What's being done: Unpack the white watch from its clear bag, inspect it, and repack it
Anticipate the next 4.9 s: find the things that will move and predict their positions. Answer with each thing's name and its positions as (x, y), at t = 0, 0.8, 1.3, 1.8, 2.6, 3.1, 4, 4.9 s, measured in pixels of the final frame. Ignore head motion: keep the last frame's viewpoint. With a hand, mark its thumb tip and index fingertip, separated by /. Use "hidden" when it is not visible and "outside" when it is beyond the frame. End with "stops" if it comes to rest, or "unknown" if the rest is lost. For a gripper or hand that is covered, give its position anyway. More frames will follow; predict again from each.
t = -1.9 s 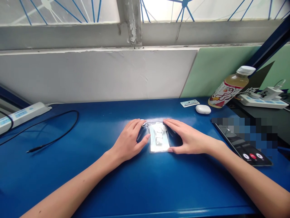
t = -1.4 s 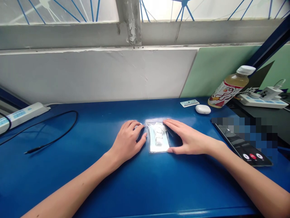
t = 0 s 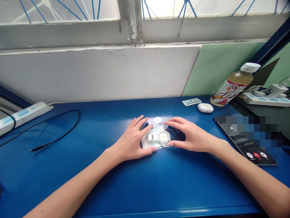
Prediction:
white watch: (160, 137) (164, 135) (162, 129) hidden hidden hidden hidden hidden
clear plastic bag with white card: (156, 138) (160, 135) (160, 131) (162, 130) (161, 134) (160, 134) (158, 133) (157, 132)
left hand: (156, 150)/(155, 126) (154, 150)/(152, 124) (152, 140)/(152, 125) (153, 141)/(154, 114) (154, 145)/(153, 124) (153, 145)/(152, 124) (150, 144)/(151, 124) (154, 141)/(153, 123)
right hand: (170, 145)/(163, 125) (174, 147)/(166, 123) (175, 135)/(163, 131) (173, 125)/(169, 121) (174, 143)/(169, 124) (169, 134)/(167, 125) (176, 129)/(168, 130) (171, 135)/(167, 131)

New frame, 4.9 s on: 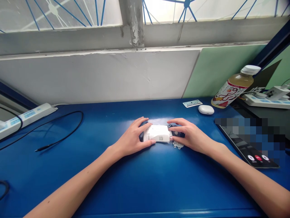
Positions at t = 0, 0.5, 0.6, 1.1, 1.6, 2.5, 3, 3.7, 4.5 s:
white watch: hidden (176, 131) (176, 131) (173, 129) (179, 114) (166, 128) (157, 121) (155, 123) (159, 123)
clear plastic bag with white card: (158, 134) (157, 133) (157, 132) (155, 132) (155, 132) (152, 136) (142, 129) stops
left hand: (155, 142)/(153, 125) (154, 141)/(152, 125) (154, 142)/(152, 125) (153, 140)/(151, 129) (152, 140)/(150, 126) (154, 139)/(157, 127) (167, 133)/(175, 139) (161, 131)/(171, 143) (164, 131)/(173, 144)
right hand: (171, 137)/(167, 132) (181, 134)/(181, 132) (181, 136)/(179, 130) (173, 132)/(170, 128) (188, 111)/(184, 108) (167, 132)/(162, 124) (156, 96)/(150, 106) (158, 107)/(143, 108) (155, 111)/(145, 113)

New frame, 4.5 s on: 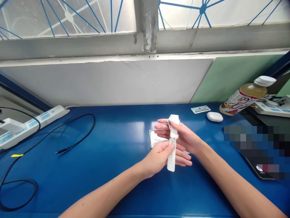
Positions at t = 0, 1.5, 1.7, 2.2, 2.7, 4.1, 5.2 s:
white watch: (173, 133) (171, 134) (172, 133) (171, 132) (170, 135) (179, 136) (176, 138)
clear plastic bag with white card: (156, 139) (156, 139) (156, 139) (156, 139) (156, 139) (165, 138) (166, 139)
left hand: (179, 142)/(187, 153) (180, 146)/(181, 150) (180, 145)/(180, 149) (176, 144)/(180, 148) (164, 133)/(171, 142) (166, 146)/(169, 133) (166, 148)/(167, 134)
right hand: (169, 121)/(159, 122) (172, 122)/(161, 125) (174, 122)/(166, 125) (175, 124)/(163, 120) (172, 133)/(167, 124) (181, 131)/(181, 135) (179, 141)/(175, 139)

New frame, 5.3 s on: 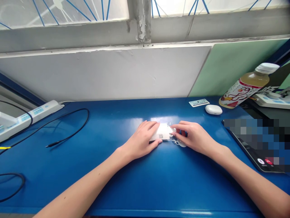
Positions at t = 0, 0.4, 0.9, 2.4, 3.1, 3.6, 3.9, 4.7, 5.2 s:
clear plastic bag with white card: (162, 132) (162, 132) (164, 134) (164, 135) (164, 134) (163, 136) (164, 134) (167, 134) (168, 139)
left hand: (161, 140)/(162, 126) (161, 140)/(162, 126) (162, 143)/(163, 127) (163, 143)/(164, 128) (162, 142)/(165, 128) (162, 142)/(166, 130) (162, 142)/(164, 127) (160, 128)/(159, 129) (154, 131)/(155, 130)
right hand: (173, 133)/(170, 131) (176, 131)/(170, 126) (175, 132)/(168, 125) (172, 139)/(169, 137) (168, 145)/(167, 135) (166, 144)/(163, 140) (176, 131)/(168, 126) (175, 123)/(173, 125) (174, 127)/(172, 123)

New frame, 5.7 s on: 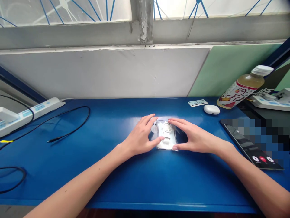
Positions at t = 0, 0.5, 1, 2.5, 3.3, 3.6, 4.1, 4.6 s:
clear plastic bag with white card: (166, 135) (167, 136) (167, 136) (163, 131) (163, 131) (163, 129) (166, 125) (165, 132)
left hand: (163, 138)/(160, 119) (165, 151)/(164, 123) (165, 150)/(163, 123) (158, 143)/(153, 120) (159, 142)/(154, 120) (158, 138)/(157, 123) (158, 133)/(157, 111) (158, 141)/(159, 122)
right hand: (174, 148)/(168, 121) (175, 147)/(168, 120) (173, 147)/(168, 118) (177, 139)/(171, 119) (176, 139)/(171, 123) (176, 142)/(170, 121) (179, 122)/(175, 120) (176, 126)/(172, 122)

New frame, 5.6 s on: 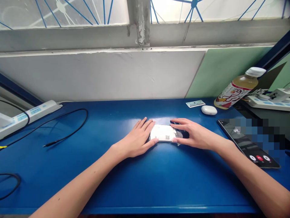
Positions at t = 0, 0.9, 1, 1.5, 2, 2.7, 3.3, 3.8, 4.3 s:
white watch: hidden hidden hidden hidden (172, 128) (165, 135) stops
clear plastic bag with white card: (163, 133) (161, 135) (161, 135) (163, 136) (167, 131) (166, 139) stops
left hand: (159, 140)/(158, 124) (156, 147)/(155, 128) (156, 147)/(155, 128) (158, 144)/(158, 126) (149, 127)/(157, 122) (162, 154)/(162, 126) stops
right hand: (174, 141)/(169, 127) (172, 142)/(169, 123) (174, 135)/(169, 124) (178, 130)/(170, 128) (182, 124)/(179, 127) (172, 129)/(169, 123) (172, 152)/(166, 121) stops

